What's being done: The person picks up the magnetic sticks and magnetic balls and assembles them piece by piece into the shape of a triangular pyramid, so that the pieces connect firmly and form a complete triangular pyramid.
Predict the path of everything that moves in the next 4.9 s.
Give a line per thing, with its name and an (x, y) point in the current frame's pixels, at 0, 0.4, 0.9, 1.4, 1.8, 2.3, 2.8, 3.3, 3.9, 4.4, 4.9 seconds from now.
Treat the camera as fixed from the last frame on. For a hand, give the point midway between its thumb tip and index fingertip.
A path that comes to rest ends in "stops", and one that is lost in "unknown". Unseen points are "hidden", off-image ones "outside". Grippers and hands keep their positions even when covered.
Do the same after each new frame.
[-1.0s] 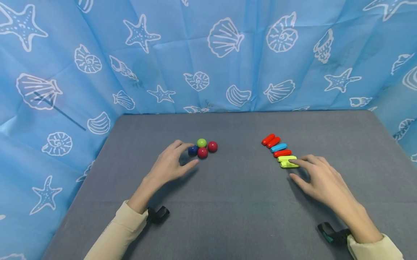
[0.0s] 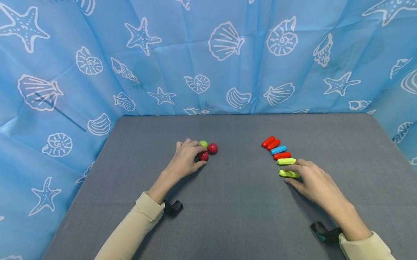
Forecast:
red magnetic ball: (204, 156) (205, 158) (206, 164) (209, 174) (210, 179) (211, 182) (207, 184) (202, 185) (192, 182) (186, 180) (187, 181)
yellow magnetic stick: (289, 173) (287, 179) (273, 179) (253, 179) (234, 181) (223, 182) (218, 182) (212, 184) (207, 179) (200, 176) (201, 177)
left hand: (211, 156) (211, 159) (213, 166) (216, 176) (218, 181) (219, 184) (218, 186) (214, 186) (205, 183) (197, 181) (199, 181)
right hand: (289, 178) (286, 182) (272, 182) (254, 183) (236, 183) (226, 184) (221, 184) (216, 185) (214, 167) (213, 150) (214, 150)

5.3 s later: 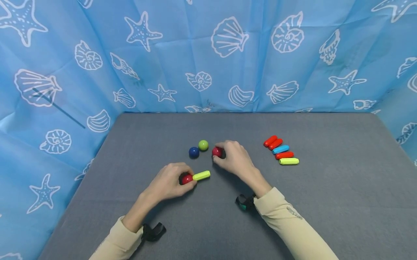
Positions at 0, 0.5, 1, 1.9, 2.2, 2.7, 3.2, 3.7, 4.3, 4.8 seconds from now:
red magnetic ball: (187, 179) (187, 179) (186, 178) (187, 180) (186, 180) (187, 180) (188, 193) (187, 192) (202, 205) (210, 213)
red magnetic ball: (217, 152) (218, 162) (216, 167) (214, 171) (214, 172) (213, 171) (200, 165) (201, 166) (193, 174) (197, 183)
yellow magnetic stick: (201, 176) (201, 175) (200, 174) (200, 175) (200, 176) (200, 175) (195, 175) (194, 177) (197, 190) (204, 197)
yellow magnetic stick: (289, 161) (289, 161) (289, 161) (289, 161) (289, 161) (289, 161) (289, 161) (289, 161) (290, 164) (276, 165)
left hand: (199, 180) (199, 180) (198, 179) (199, 180) (199, 181) (201, 180) (202, 171) (207, 168) (201, 176) (204, 186)
right hand: (219, 152) (220, 164) (219, 169) (216, 173) (216, 174) (220, 170) (261, 159) (284, 164) (289, 166) (274, 167)

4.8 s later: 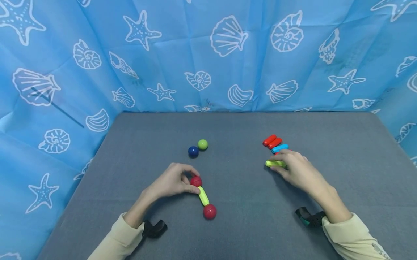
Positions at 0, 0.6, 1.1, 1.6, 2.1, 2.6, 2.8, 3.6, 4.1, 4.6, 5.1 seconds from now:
red magnetic ball: (210, 212) (219, 212) (221, 213) (223, 212) (224, 211) (224, 211) (224, 211) (224, 210) (224, 210) (225, 211) (227, 207)
yellow magnetic stick: (203, 196) (209, 198) (212, 198) stops
yellow magnetic stick: (276, 164) (240, 171) (220, 178) (215, 182) stops
light blue magnetic stick: (280, 148) (280, 148) (280, 148) (280, 148) (280, 148) (280, 148) (280, 148) (280, 148) (276, 151) (272, 152) (261, 149)
left hand: (204, 185) (209, 188) (211, 189) stops
right hand: (274, 166) (240, 174) (221, 182) (215, 185) (215, 186) (218, 183) (228, 174) (277, 151) (275, 154) (272, 153) (263, 151)

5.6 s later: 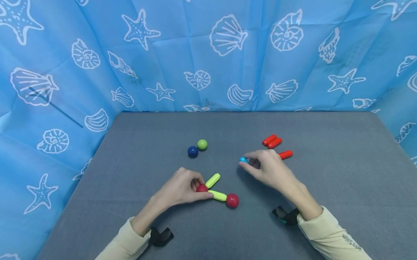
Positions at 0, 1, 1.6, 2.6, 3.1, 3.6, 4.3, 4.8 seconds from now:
red magnetic ball: (232, 201) (233, 200) (233, 199) (222, 198) (212, 201) (213, 201) (215, 200) (216, 199)
red magnetic ball: (202, 190) (203, 190) (203, 191) (191, 190) (183, 192) (183, 192) (184, 193) (187, 190)
dark blue magnetic ball: (193, 152) (193, 152) (193, 152) (193, 152) (193, 152) (194, 155) (203, 161) (211, 162)
yellow magnetic stick: (218, 196) (218, 195) (218, 196) (207, 195) (198, 197) (198, 197) (200, 197) (202, 195)
yellow magnetic stick: (212, 181) (213, 181) (212, 181) (201, 180) (193, 182) (194, 182) (195, 182) (198, 179)
light blue magnetic stick: (245, 160) (228, 184) (227, 183) (215, 183) (208, 186) (207, 186) (209, 185) (212, 184)
left hand: (213, 193) (213, 193) (213, 195) (201, 194) (192, 196) (192, 196) (195, 197) (197, 194)
right hand: (246, 164) (229, 179) (227, 183) (222, 167) (200, 155) (196, 157) (203, 162) (211, 162)

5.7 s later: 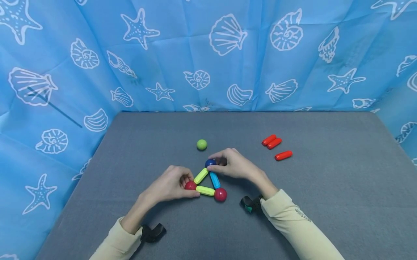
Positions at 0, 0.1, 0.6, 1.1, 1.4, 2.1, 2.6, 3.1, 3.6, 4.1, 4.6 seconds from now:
light blue magnetic stick: (215, 180) (215, 180) (215, 180) (214, 177) (215, 175) (217, 176) (218, 176) (219, 175) (219, 175) (216, 171) (217, 171)
red magnetic stick: (283, 155) (283, 155) (283, 155) (283, 155) (283, 155) (283, 155) (282, 159) (262, 159) (233, 171) (221, 180) (218, 179)
right hand: (212, 165) (212, 165) (216, 170) (216, 182) (216, 175) (273, 154) (281, 162) (262, 161) (234, 172) (221, 181) (218, 181)

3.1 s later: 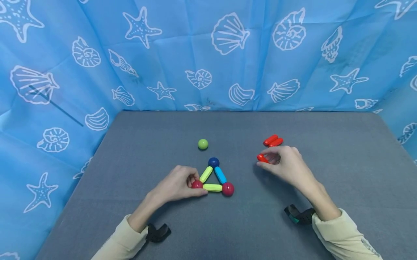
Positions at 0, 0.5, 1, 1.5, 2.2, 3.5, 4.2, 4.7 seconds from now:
red magnetic ball: (228, 189) (228, 189) (227, 192) (226, 192) (227, 193) (205, 197) (202, 186) (202, 185)
red magnetic ball: (197, 186) (198, 186) (197, 186) (197, 186) (197, 184) (205, 168) (219, 163) (219, 163)
dark blue magnetic ball: (214, 162) (214, 162) (214, 163) (214, 163) (218, 164) (231, 181) (235, 189) (234, 191)
yellow magnetic stick: (212, 187) (213, 188) (212, 187) (212, 188) (212, 189) (204, 182) (213, 172) (213, 171)
yellow magnetic stick: (206, 174) (206, 174) (206, 174) (207, 174) (208, 173) (217, 175) (227, 176) (224, 175)
light blue magnetic stick: (220, 175) (220, 175) (218, 171) (218, 171) (225, 179) (219, 190) stops
red magnetic stick: (263, 159) (234, 171) (222, 180) (220, 179) (220, 181) (209, 186) (211, 180) (211, 179)
red magnetic stick: (276, 143) (276, 143) (276, 143) (276, 143) (276, 143) (277, 150) (247, 157) (228, 174)
left hand: (206, 189) (206, 189) (206, 189) (206, 189) (208, 187) (212, 179) (216, 183) (216, 185)
right hand: (264, 161) (235, 172) (223, 181) (219, 181) (224, 169) (279, 151) (251, 160) (231, 176)

